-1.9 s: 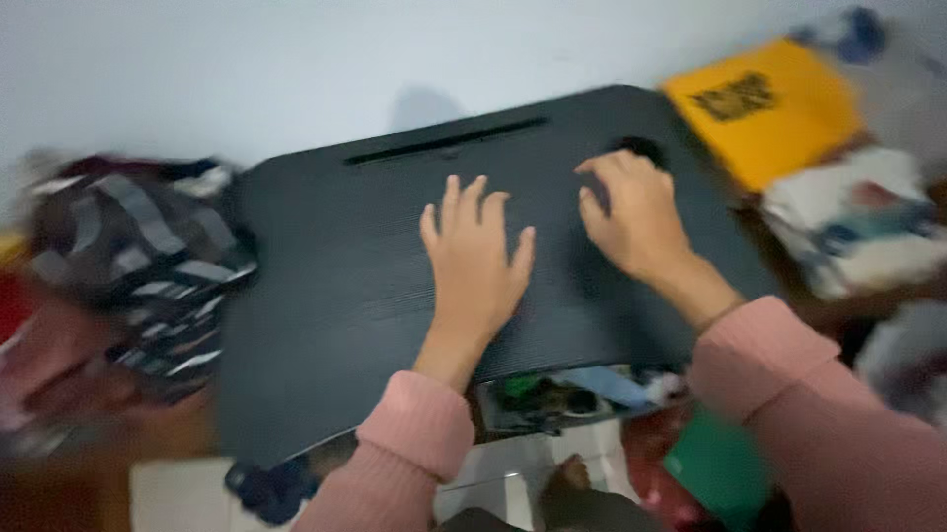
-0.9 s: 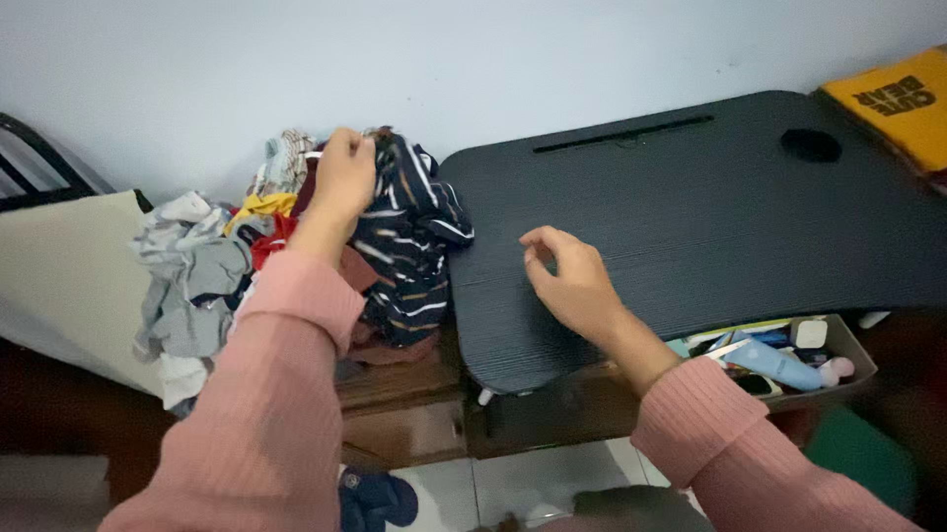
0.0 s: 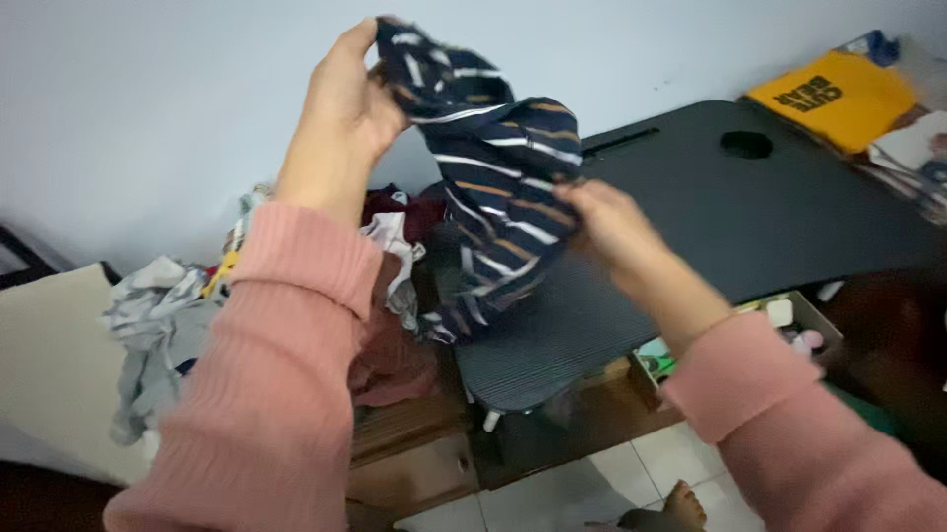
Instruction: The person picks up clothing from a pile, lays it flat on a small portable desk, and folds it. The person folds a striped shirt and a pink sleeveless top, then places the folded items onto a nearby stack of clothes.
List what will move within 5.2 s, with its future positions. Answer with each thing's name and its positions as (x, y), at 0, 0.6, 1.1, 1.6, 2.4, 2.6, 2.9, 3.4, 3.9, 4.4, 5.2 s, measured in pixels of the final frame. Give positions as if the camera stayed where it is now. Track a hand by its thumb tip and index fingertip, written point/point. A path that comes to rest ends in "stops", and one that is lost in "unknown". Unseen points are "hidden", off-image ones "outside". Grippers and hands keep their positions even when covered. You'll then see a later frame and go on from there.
navy striped shirt: (496, 177) (610, 217) (618, 221) (599, 139) (681, 194) (684, 198) (690, 220) (683, 225) (673, 245) (646, 253) (652, 248)
left hand: (370, 22)/(397, 28) (470, 202)/(465, 206) (550, 218)/(528, 218) (519, 42)/(523, 46) (657, 315)/(670, 281) (657, 303)/(670, 285) (575, 202)/(558, 187) (593, 198)/(592, 198) (572, 259)/(579, 245) (554, 208)/(556, 223) (682, 236)/(670, 159)
right hand: (561, 186)/(552, 193) (730, 175)/(736, 151) (713, 275)/(723, 268) (759, 105)/(749, 104) (680, 250)/(678, 255) (693, 251)/(689, 253) (741, 249)/(739, 248) (723, 304)/(739, 282) (767, 282)/(750, 262) (761, 250)/(744, 247) (690, 170)/(672, 188)

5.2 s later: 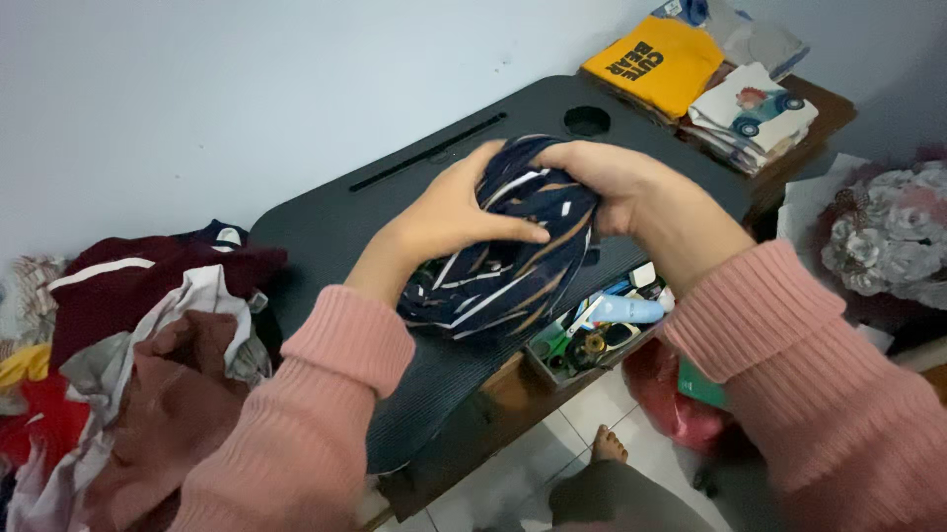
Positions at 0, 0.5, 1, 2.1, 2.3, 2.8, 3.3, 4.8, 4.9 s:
navy striped shirt: (511, 259) (517, 211) (494, 208) (452, 215) (453, 228) (447, 217) (449, 207) (473, 223) (468, 238)
left hand: (537, 241)/(512, 150) (462, 137)/(479, 141) (439, 162)/(465, 181) (378, 130)/(412, 139) (411, 138)/(435, 142) (379, 138)/(411, 138) (352, 182)/(356, 195) (300, 219)/(313, 216) (308, 224)/(317, 220)
right hand: (533, 162)/(521, 183) (568, 166)/(572, 162) (561, 139)/(546, 137) (536, 117)/(531, 119) (484, 131)/(490, 150) (525, 118)/(500, 159) (630, 72)/(622, 93) (624, 141)/(614, 148) (615, 178)/(616, 188)

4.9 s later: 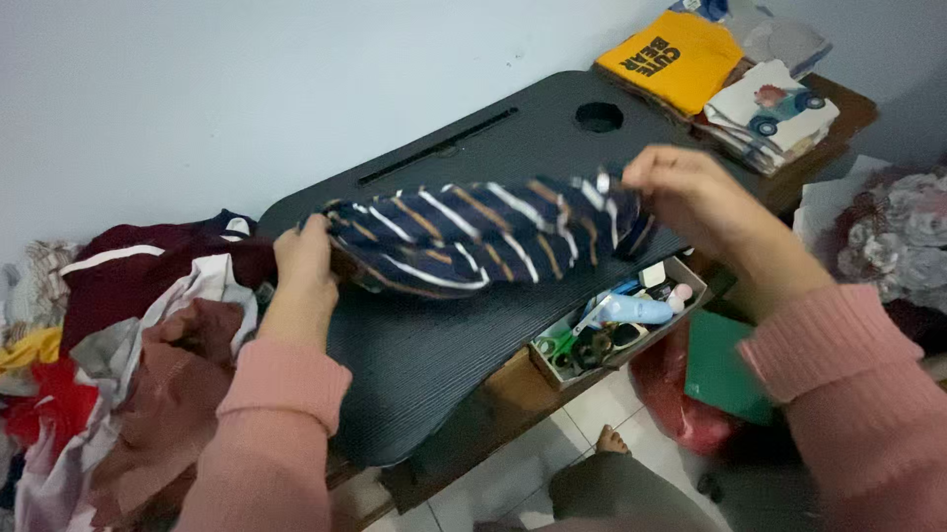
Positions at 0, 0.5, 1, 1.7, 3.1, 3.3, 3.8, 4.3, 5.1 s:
navy striped shirt: (481, 233) (491, 261) (469, 167) (502, 222) (510, 262) (517, 266) (532, 261) (530, 265) (521, 266)
left hand: (322, 215)/(331, 212) (427, 229)/(389, 256) (298, 129)/(323, 129) (524, 253)/(495, 211) (491, 198)/(490, 216) (506, 213)/(501, 228) (533, 195)/(541, 232) (502, 188)/(520, 186) (507, 195)/(484, 231)
right hand: (635, 175)/(635, 186) (537, 228)/(543, 243) (642, 69)/(603, 79) (606, 146)/(588, 163) (587, 189)/(567, 194) (582, 183)/(573, 196) (610, 170)/(567, 179) (586, 180)/(564, 190) (590, 171)/(570, 191)

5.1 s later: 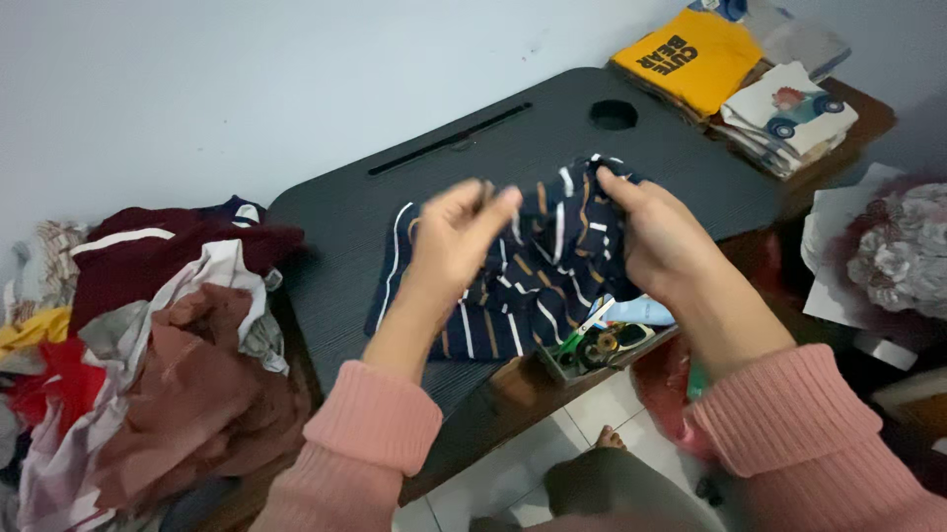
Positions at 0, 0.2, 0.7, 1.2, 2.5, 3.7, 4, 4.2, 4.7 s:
navy striped shirt: (525, 266) (522, 250) (513, 249) (503, 245) (528, 234) (598, 222) (459, 215) (477, 220) (495, 170)
left hand: (514, 193)/(489, 229) (487, 120)/(468, 160) (446, 140)/(472, 151) (451, 179)/(425, 125) (416, 270)/(415, 269) (408, 235)/(416, 240) (215, 105)/(227, 103) (279, 130)/(282, 123) (219, 188)/(223, 204)
right hand: (599, 172)/(577, 192) (569, 192)/(554, 213) (575, 193)/(563, 205) (602, 168)/(592, 183) (471, 274)/(467, 271) (880, 61)/(825, 54) (702, 126)/(672, 149) outside outside

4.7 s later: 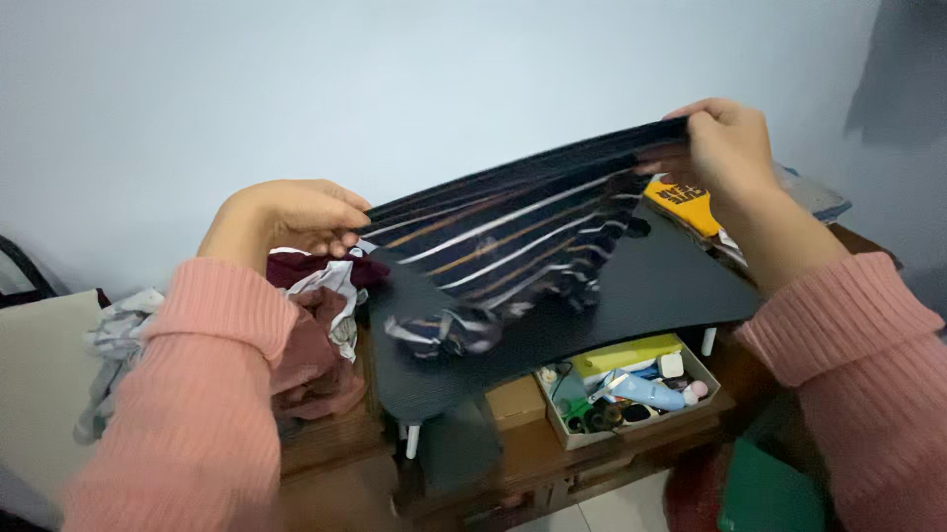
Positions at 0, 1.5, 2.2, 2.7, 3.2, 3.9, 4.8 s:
navy striped shirt: (511, 236) (488, 284) (515, 279) (539, 287) (504, 287) (518, 184) (524, 297)
left hand: (361, 226)/(360, 235) (501, 368)/(497, 361) (544, 349)/(538, 341) (420, 337)/(419, 321) (356, 238)/(362, 223) (393, 223)/(398, 208) (467, 351)/(465, 348)
right hand: (684, 124)/(655, 130) (580, 333)/(584, 325) (566, 343)/(555, 346) (673, 294)/(659, 294) (731, 202)/(714, 216) (658, 185)/(650, 188) (559, 359)/(551, 331)

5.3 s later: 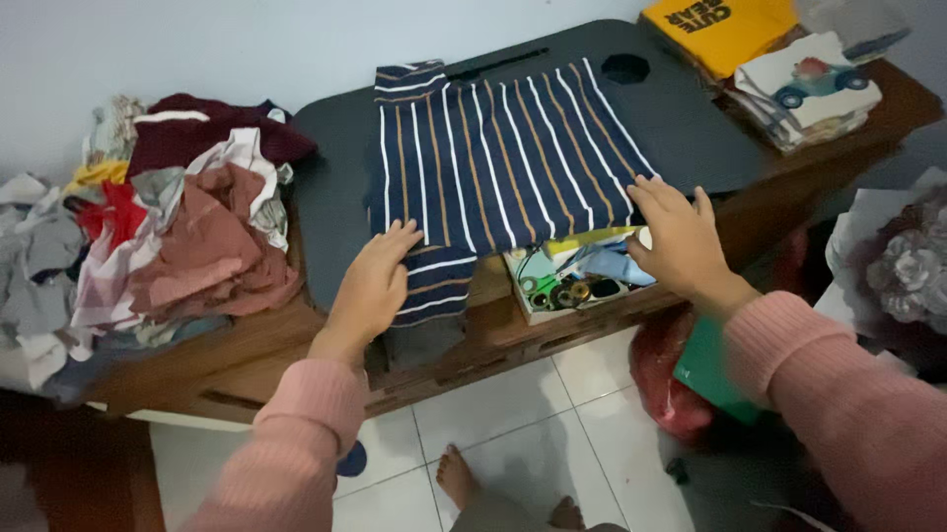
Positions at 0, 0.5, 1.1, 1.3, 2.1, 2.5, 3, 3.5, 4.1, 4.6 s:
left hand: (400, 265)/(416, 229) (381, 323)/(422, 247) (368, 248)/(392, 235) (374, 172)/(382, 169) (378, 170)/(382, 180) (377, 207)/(370, 197) (378, 237)/(351, 199) (466, 239)/(463, 205) (423, 253)/(393, 228) (445, 254)/(428, 215)
right hand: (632, 241)/(633, 190) (647, 214)/(639, 189) (668, 189)/(662, 179) (657, 142)/(655, 134) (643, 142)/(664, 138) (656, 167)/(676, 145) (664, 195)/(681, 170) (527, 235)/(529, 224) (562, 178)/(588, 171) (412, 164)/(456, 151)

